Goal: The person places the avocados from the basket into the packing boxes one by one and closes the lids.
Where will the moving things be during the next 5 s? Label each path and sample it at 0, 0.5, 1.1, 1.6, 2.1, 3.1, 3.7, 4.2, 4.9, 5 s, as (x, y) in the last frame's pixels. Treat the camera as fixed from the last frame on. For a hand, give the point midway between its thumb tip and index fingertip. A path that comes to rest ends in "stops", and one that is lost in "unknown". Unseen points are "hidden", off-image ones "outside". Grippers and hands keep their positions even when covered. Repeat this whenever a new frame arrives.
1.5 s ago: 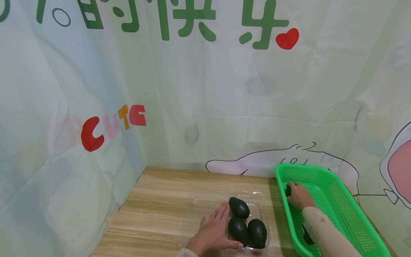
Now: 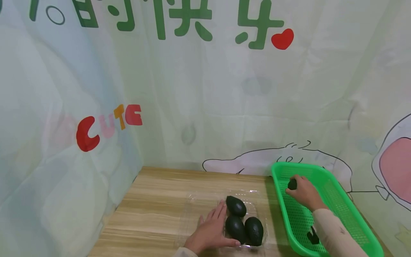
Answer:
dark green avocado: (293, 184) (286, 182) (264, 183) (251, 188) (246, 192) (247, 204) (250, 205) (253, 210) stops
right hand: (279, 184) (271, 180) (251, 182) (239, 185) (234, 189) (237, 193) (238, 194) (240, 195) (242, 184) (242, 184)

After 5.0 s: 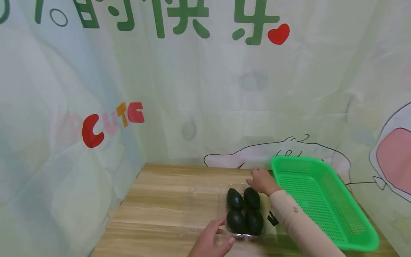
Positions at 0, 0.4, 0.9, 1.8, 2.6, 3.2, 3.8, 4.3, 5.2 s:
clear plastic clamshell box: (226, 212) (226, 212) (226, 212) (238, 209) (236, 213) stops
left hand: (223, 226) (220, 234) (210, 231) (215, 212) (220, 223) stops
right hand: (242, 178) (242, 184) (241, 187) (240, 188) (244, 186) (244, 189) (244, 189) (247, 204) (243, 241)

